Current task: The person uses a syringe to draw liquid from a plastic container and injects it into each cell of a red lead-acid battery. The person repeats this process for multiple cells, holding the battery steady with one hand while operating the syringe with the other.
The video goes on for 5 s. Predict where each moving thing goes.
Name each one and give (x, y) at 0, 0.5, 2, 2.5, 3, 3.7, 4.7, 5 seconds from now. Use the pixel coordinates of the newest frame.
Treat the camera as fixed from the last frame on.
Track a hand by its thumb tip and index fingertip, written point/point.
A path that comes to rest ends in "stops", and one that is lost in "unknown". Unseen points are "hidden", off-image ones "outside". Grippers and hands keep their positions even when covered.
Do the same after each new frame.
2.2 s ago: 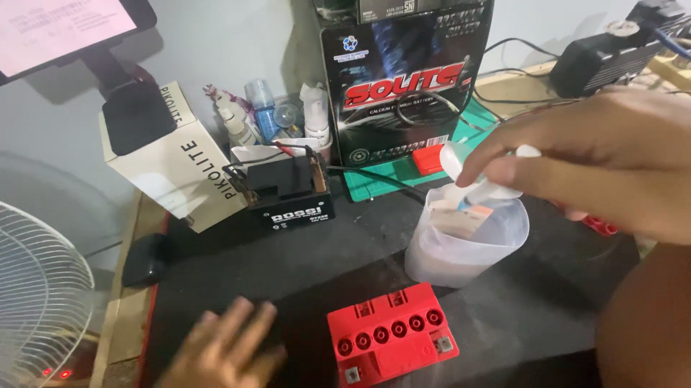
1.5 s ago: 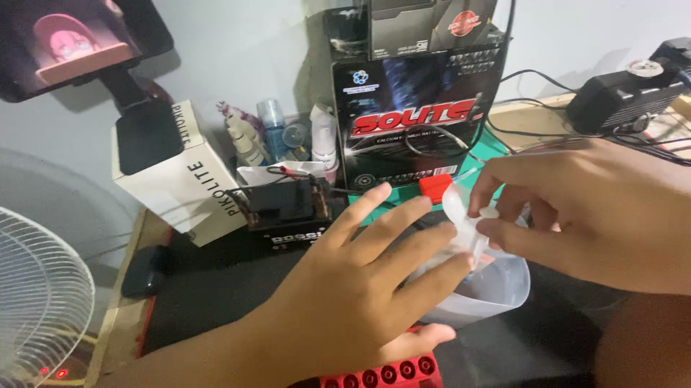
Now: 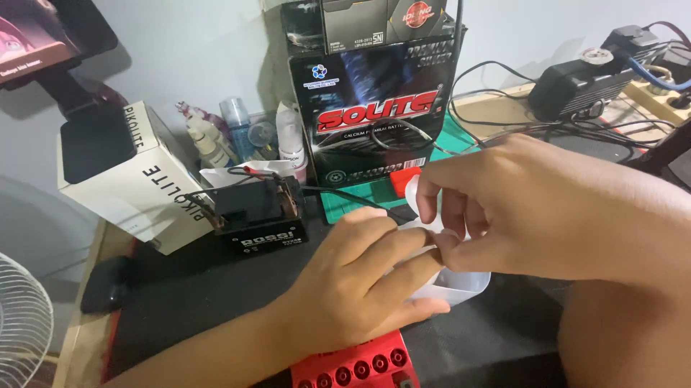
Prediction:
left hand: (454, 297)/(440, 252) (452, 292)/(440, 253) (450, 314)/(431, 259) (450, 322)/(430, 259) (450, 326)/(431, 259) (450, 327)/(431, 258) (452, 324)/(428, 260) (452, 321)/(425, 259)
right hand: (456, 252)/(446, 233) (449, 245)/(449, 216) (446, 223)/(420, 192) (441, 225)/(416, 194) (435, 227)/(414, 192) stops

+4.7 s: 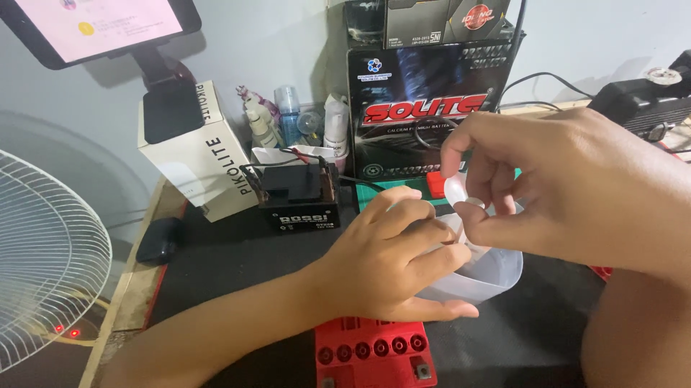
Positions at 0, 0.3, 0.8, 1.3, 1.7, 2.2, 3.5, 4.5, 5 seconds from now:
clear syringe with white plunger and blue tip: (464, 230) (463, 230) (466, 223) (486, 218) (490, 222) (487, 219) (548, 222) (559, 243) (499, 236)
left hand: (478, 314)/(461, 251) (478, 311)/(458, 250) (477, 304)/(466, 244) (477, 329)/(493, 237) (480, 333)/(498, 236) (482, 327)/(493, 231) (479, 320)/(487, 250) (472, 321)/(462, 258) outside/(390, 314)
right hand: (471, 221)/(452, 183) (472, 219)/(452, 183) (480, 204)/(464, 175) (491, 199)/(482, 173) (492, 169)/(462, 200) (474, 153)/(466, 244) (576, 125)/(522, 230) (600, 160)/(527, 244) (517, 197)/(502, 258)

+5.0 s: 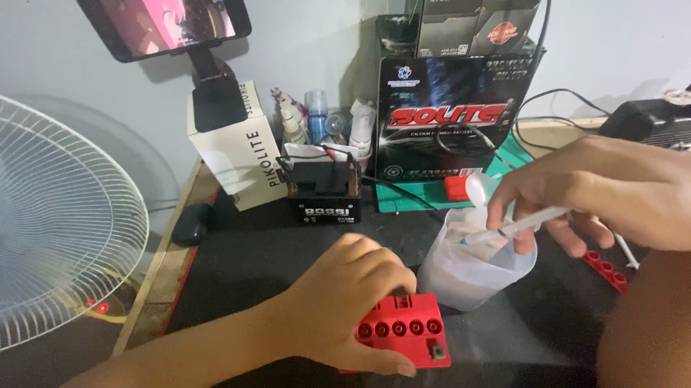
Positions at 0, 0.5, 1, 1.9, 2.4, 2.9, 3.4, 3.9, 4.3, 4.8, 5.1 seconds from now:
clear syringe with white plunger and blue tip: (512, 227) (511, 232) (502, 245) (514, 238) (587, 184) (561, 301) (480, 324) (440, 353) (398, 328) (395, 310) (389, 306)
red lead-acid battery: (394, 332) (394, 331) (393, 333) (393, 340) (397, 377) (401, 366) (401, 360) (400, 357) (398, 340) (398, 333) (398, 331)
left hand: (409, 381)/(408, 293) (386, 383)/(371, 286) (386, 385)/(374, 298) outside/(369, 302) outside/(383, 336) outside/(379, 320) outside/(379, 313) outside/(379, 311) outside/(373, 300) (382, 387)/(376, 296) (385, 383)/(372, 299)
right hand: (529, 192)/(513, 249) (501, 133)/(492, 250) (476, 184)/(484, 268) (545, 173)/(513, 246) (689, 209)/(636, 220) (602, 316)/(577, 329) (509, 334)/(461, 342) (462, 304)/(430, 363) (390, 283)/(384, 333) (368, 268)/(394, 342) (363, 294)/(393, 333)

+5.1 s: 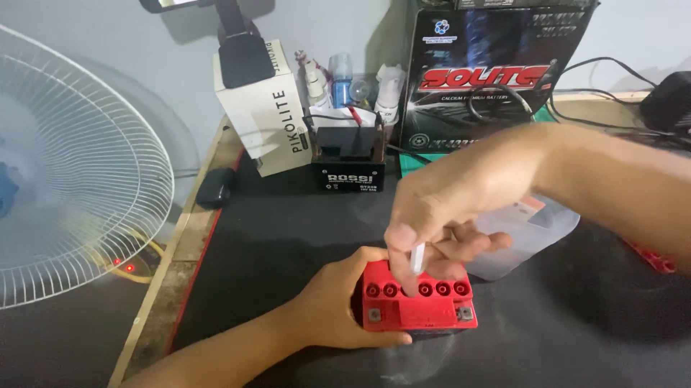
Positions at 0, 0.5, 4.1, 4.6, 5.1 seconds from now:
red lead-acid battery: (418, 294) (419, 291) (401, 276) stops
right hand: (393, 242)/(417, 291) (409, 255)/(422, 290) (436, 266)/(425, 293) (435, 266)/(428, 291) (428, 260)/(423, 288)

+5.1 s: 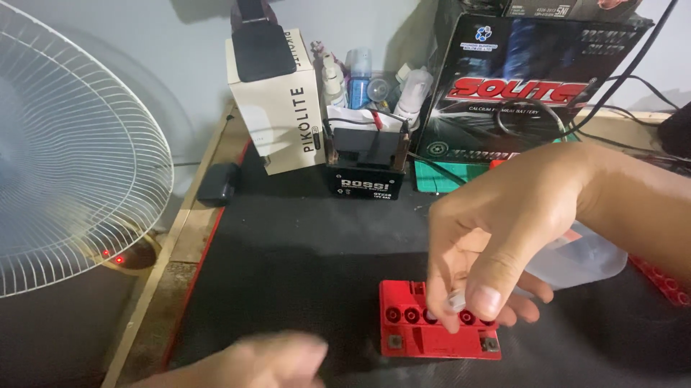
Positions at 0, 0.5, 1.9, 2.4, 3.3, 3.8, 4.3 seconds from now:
clear syringe with white plunger and blue tip: (455, 303) (450, 301) (445, 313) (441, 317) (456, 307) (464, 302) (450, 303)
left hand: (338, 377)/(331, 319) (433, 365)/(457, 305) (415, 376)/(421, 278) (414, 377)/(421, 278) (417, 375)/(417, 278) (413, 370)/(415, 282) (411, 372)/(413, 289)
right hand: (487, 319)/(459, 331) (460, 301)/(453, 329) (451, 308)/(455, 330) (452, 317)/(461, 332) (456, 350)/(472, 369) (468, 309)/(448, 314) (459, 308)/(439, 304)

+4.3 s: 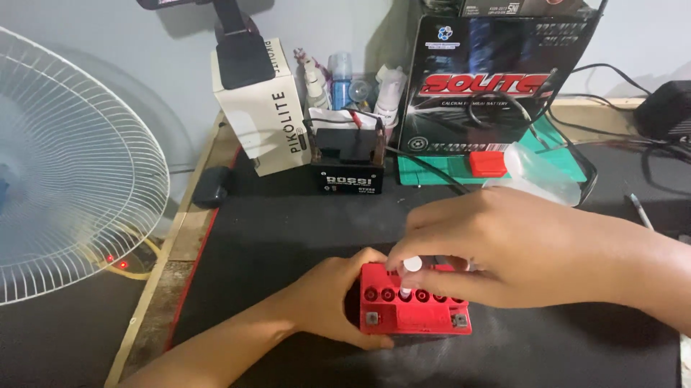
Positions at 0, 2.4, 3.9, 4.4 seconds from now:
clear syringe with white plunger and blue tip: (409, 276) (553, 213) (508, 205) (539, 213)
right hand: (415, 279)/(401, 278) (572, 207)/(559, 194) (528, 186)/(532, 184) (556, 193)/(560, 191)

